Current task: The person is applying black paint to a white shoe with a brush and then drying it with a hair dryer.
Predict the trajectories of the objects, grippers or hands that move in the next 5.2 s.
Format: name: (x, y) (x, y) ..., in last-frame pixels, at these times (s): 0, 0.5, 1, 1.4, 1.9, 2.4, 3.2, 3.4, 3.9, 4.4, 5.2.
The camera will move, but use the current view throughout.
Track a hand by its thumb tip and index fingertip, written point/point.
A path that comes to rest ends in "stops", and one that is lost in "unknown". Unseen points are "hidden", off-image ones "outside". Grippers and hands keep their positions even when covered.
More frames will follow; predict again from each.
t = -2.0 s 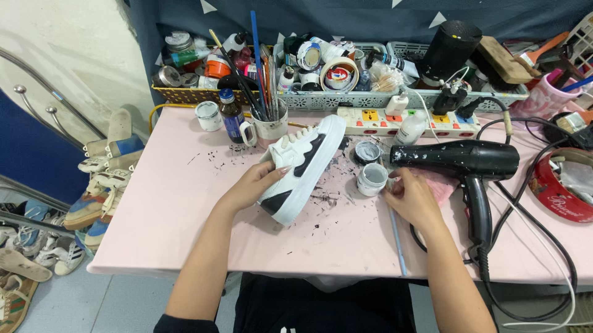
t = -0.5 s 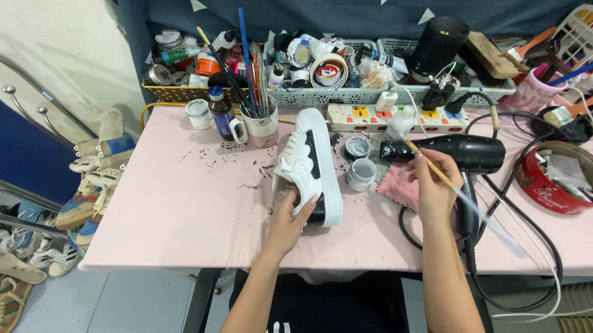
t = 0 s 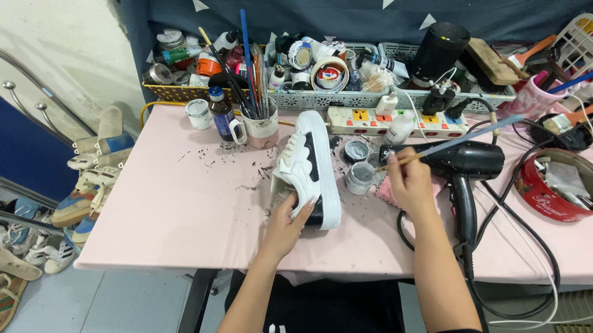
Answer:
white and black sneaker: (308, 169) (308, 169) (309, 170) (309, 169) (306, 168) (301, 158) stops
long paintbrush with blue and wooden handle: (443, 146) (465, 151) (432, 141) (422, 147) (452, 156) (468, 170) (419, 262) (426, 248) (427, 258) (421, 260) (416, 251)
left hand: (311, 203)/(310, 190) (312, 203)/(311, 191) (312, 203)/(311, 192) (313, 203)/(312, 192) (308, 196)/(311, 186) (298, 167)/(302, 156) (293, 168)/(298, 149) (292, 168)/(298, 150) (295, 170)/(298, 150) stops
right hand: (391, 156)/(396, 163) (409, 147)/(410, 157) (384, 144)/(391, 150) (379, 145)/(384, 151) (404, 139)/(402, 147) (418, 145)/(421, 149) (356, 215)/(366, 219) (356, 199)/(367, 202) (355, 211)/(364, 212) (348, 214)/(357, 217) (358, 199)/(365, 202)

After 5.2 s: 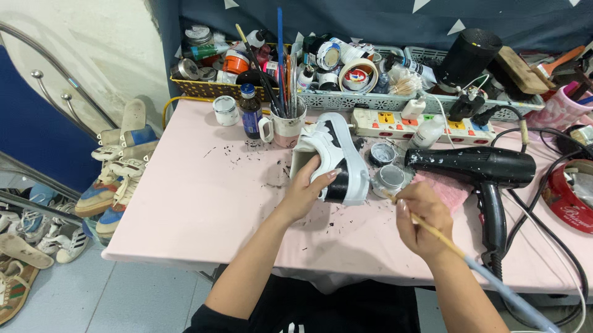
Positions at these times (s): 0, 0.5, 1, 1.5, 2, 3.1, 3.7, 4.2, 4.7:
white and black sneaker: (335, 158) (336, 159) (335, 160) (335, 161) (332, 162) (331, 168) (330, 170) (334, 169) (334, 116)
long paintbrush with blue and wooden handle: (465, 257) (474, 241) (492, 249) (499, 258) (479, 265) (426, 289) (430, 293) (504, 162) (460, 132)
left hand: (332, 174)/(333, 154) (336, 177)/(336, 156) (337, 179)/(339, 158) (338, 182)/(339, 160) (337, 186)/(338, 166) (329, 193)/(331, 190) (329, 194)/(332, 188) (334, 184)/(331, 186) (336, 153)/(333, 147)
right hand: (401, 202)/(410, 205) (404, 195)/(412, 198) (413, 204)/(423, 207) (417, 214)/(424, 221) (401, 229)/(409, 235) (376, 233)/(383, 240) (376, 244)/(384, 250) (443, 146)/(444, 149) (412, 138)/(417, 141)

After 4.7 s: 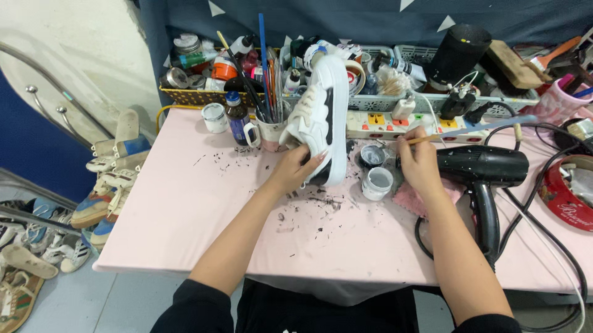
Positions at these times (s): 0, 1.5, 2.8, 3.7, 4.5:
white and black sneaker: (320, 120) (323, 135) stops
long paintbrush with blue and wooden handle: (449, 133) (444, 178) (415, 197) (422, 162) (420, 172)
right hand: (401, 139)/(406, 143) (374, 168)/(381, 172) (362, 161)/(363, 164) (365, 147)/(372, 145) (358, 171)/(364, 171)

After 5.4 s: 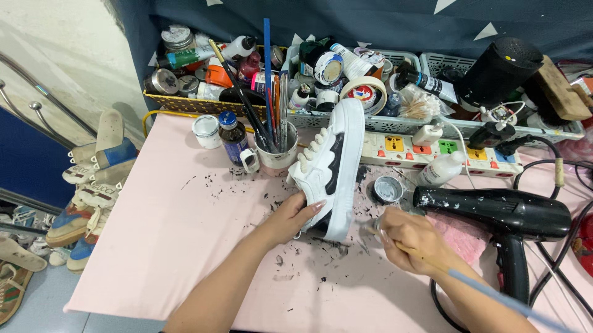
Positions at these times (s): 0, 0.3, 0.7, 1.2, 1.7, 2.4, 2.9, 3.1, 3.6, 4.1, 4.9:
long paintbrush with blue and wooden handle: (448, 271) (475, 221) (454, 205) (426, 267) (433, 231) (505, 181) (478, 177) (476, 174) (463, 167) (465, 167) (509, 213)
left hand: (320, 206)/(326, 197) (320, 206)/(326, 195) (320, 206)/(326, 196) (321, 206)/(326, 195) (321, 208)/(327, 198) (320, 197)/(319, 181) (316, 197)/(319, 187) (315, 192)/(319, 185) (314, 191)/(316, 185) (317, 194)/(316, 184) (316, 189)/(308, 170)
right hand: (379, 231)/(392, 232) (399, 201)/(406, 205) (382, 213)/(385, 217) (366, 222)/(378, 221) (375, 191)/(384, 190) (440, 168)/(445, 173) (419, 182)/(423, 182) (412, 182)/(417, 182) (414, 182)/(422, 184) (419, 182)/(424, 183) (438, 180)/(444, 185)

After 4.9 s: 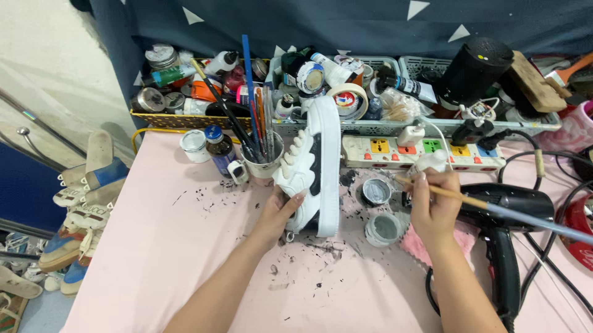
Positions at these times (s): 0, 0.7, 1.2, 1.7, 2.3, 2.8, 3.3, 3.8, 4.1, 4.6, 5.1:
long paintbrush with blue and wooden handle: (487, 206) (443, 211) (443, 213) (442, 223) (439, 216) (449, 170) (444, 170) (443, 174) (448, 169) (452, 177) (508, 211)
right hand: (418, 178)/(425, 183) (374, 200)/(380, 205) (373, 205)/(380, 212) (374, 208)/(382, 214) (373, 211)/(381, 218) (401, 179)/(406, 178) (397, 184)/(404, 185) (397, 183)/(402, 185) (400, 182)/(405, 185) (400, 182)/(406, 182) (434, 175)/(439, 181)

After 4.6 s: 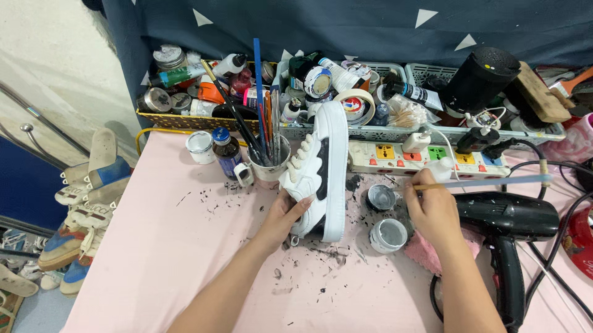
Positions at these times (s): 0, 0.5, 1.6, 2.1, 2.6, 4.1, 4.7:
long paintbrush with blue and wooden handle: (459, 184) (518, 220) (446, 190) (441, 177) (426, 217) (428, 164) (429, 204)
right hand: (407, 187)/(413, 188) (444, 181)/(448, 188) (378, 172)/(386, 176) (375, 181)/(383, 186) (368, 177)/(378, 178) (374, 190)/(379, 192) (371, 184)/(380, 184)

